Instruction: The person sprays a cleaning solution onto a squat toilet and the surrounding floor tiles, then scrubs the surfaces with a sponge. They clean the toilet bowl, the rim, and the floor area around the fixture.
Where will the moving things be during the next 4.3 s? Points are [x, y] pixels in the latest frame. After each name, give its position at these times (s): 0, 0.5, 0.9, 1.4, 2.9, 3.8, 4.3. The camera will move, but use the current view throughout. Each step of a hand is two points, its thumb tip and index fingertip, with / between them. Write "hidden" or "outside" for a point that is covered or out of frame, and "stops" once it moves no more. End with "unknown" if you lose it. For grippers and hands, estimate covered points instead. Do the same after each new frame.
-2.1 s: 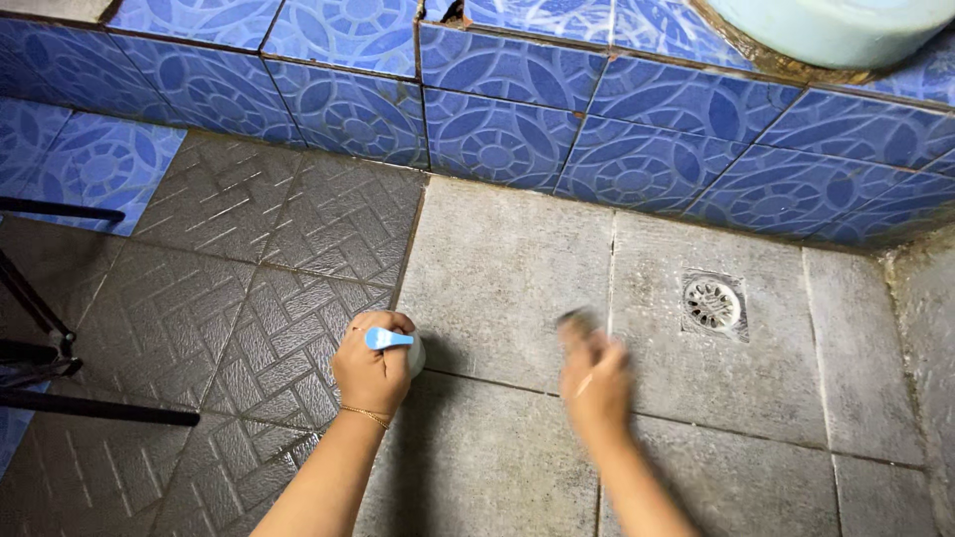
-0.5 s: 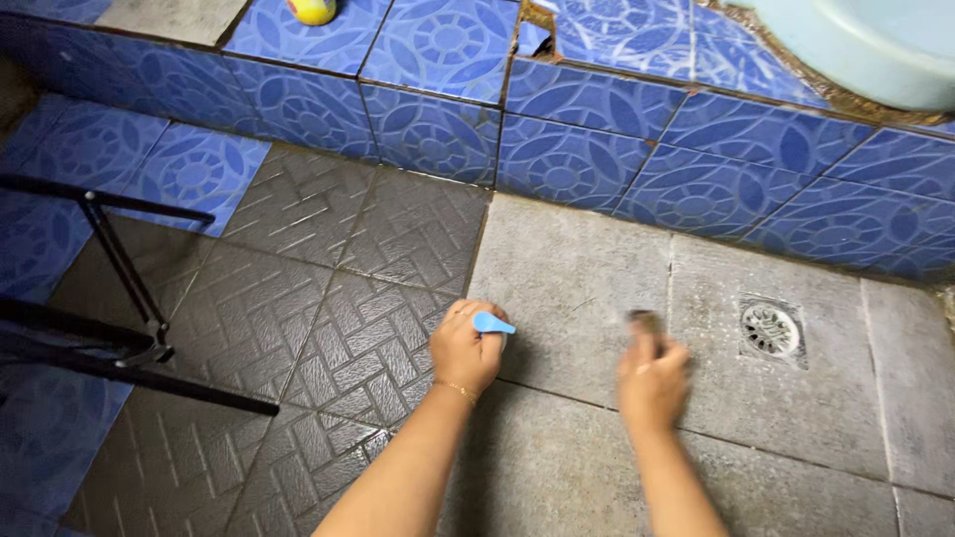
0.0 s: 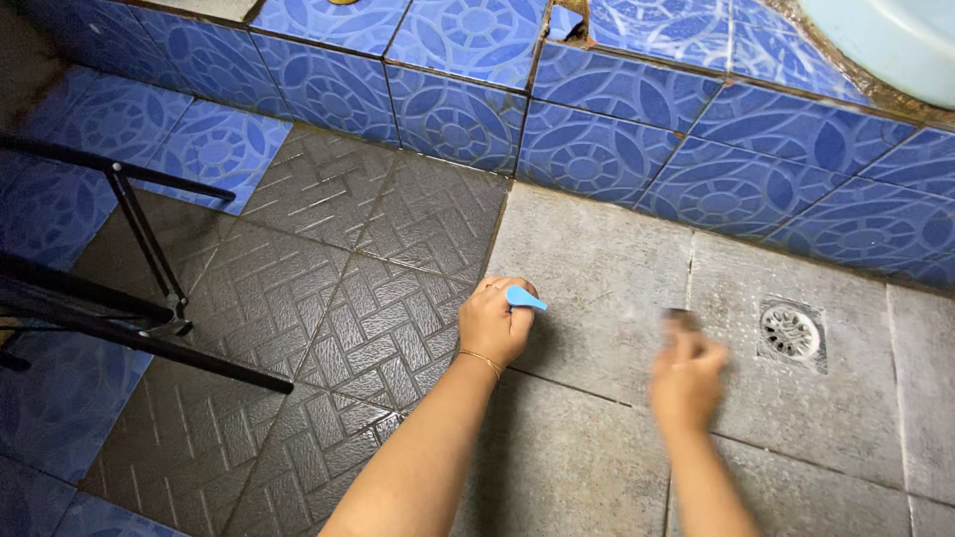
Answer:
white pump bottle with blue top: [515, 309] [516, 318] [518, 322] [519, 322] [516, 326] [620, 380] [654, 401]
small dark scrub brush: [680, 328] [567, 369] [589, 374] [578, 374] [833, 430] [657, 432] [806, 458]
left hand: [526, 297]/[530, 300] [521, 299]/[526, 303] [519, 303]/[524, 306] [513, 303]/[524, 304] [512, 308]/[523, 308] [629, 366]/[635, 373] [663, 384]/[666, 391]
right hand: [655, 344]/[676, 336] [572, 371]/[592, 371] [592, 382]/[620, 376] [570, 395]/[578, 372] [801, 425]/[829, 416] [635, 446]/[644, 426] [791, 458]/[792, 488]

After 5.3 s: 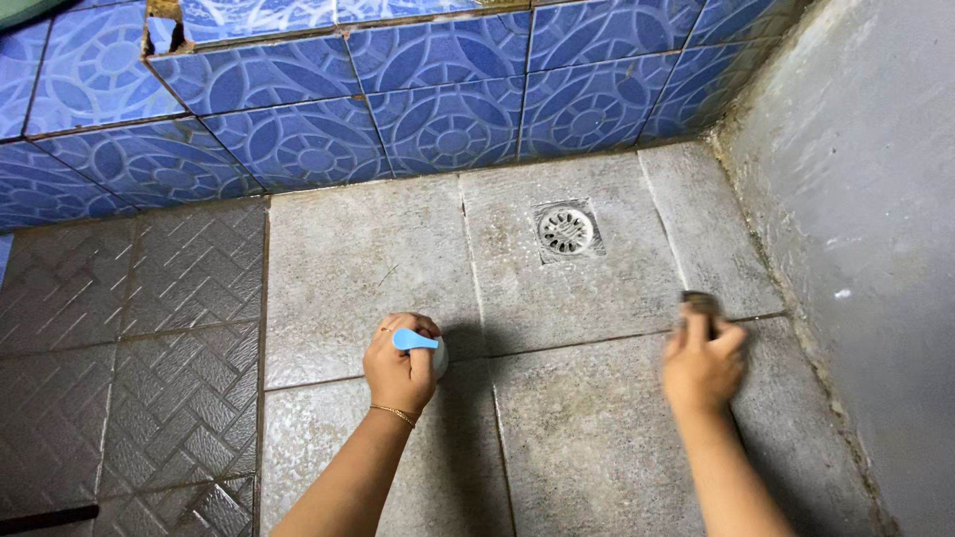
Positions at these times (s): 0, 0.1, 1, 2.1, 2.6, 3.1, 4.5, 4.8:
white pump bottle with blue top: [422, 352] [421, 352] [425, 350] [439, 307] [465, 269] stops
small dark scrub brush: [698, 312] [681, 307] [519, 300] [544, 209] [554, 242] [568, 245] [576, 204] [547, 211]
left hand: [422, 334]/[429, 338] [420, 335]/[427, 337] [426, 333]/[432, 336] [440, 290]/[445, 295] [472, 253]/[478, 259] stops
right hand: [655, 323]/[680, 316] [661, 314]/[684, 304] [516, 311]/[538, 308] [531, 239]/[530, 216] [542, 268]/[536, 243] [557, 271]/[553, 249] [562, 229]/[569, 208] [542, 235]/[534, 213]

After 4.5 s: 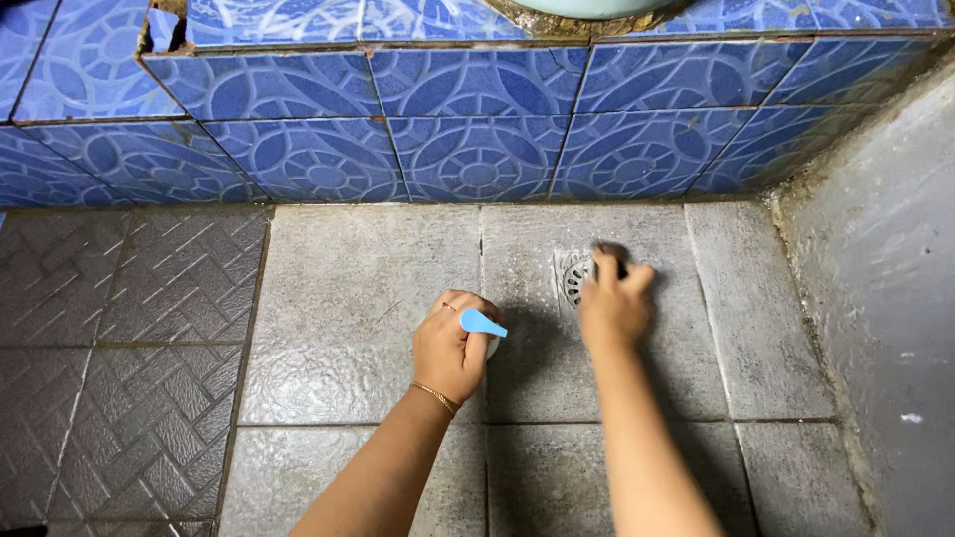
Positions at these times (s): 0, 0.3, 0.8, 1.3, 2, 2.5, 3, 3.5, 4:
small dark scrub brush: [609, 261] [576, 265] [621, 276] [604, 264] [608, 306] [644, 318] [676, 320] stops
left hand: [484, 319]/[491, 323] [485, 318]/[495, 325] [488, 321]/[493, 326] [489, 321]/[496, 327] [490, 322]/[495, 327] [571, 456]/[572, 432] [572, 271]/[575, 256] [569, 276]/[573, 256] [579, 277]/[579, 250]
right hand: [590, 286]/[601, 264] [568, 291]/[562, 265] [599, 299]/[600, 272] [587, 288]/[591, 265] [599, 331]/[599, 305] [628, 342]/[636, 314] [653, 343]/[667, 312] [653, 342]/[665, 311] [647, 339]/[659, 309]

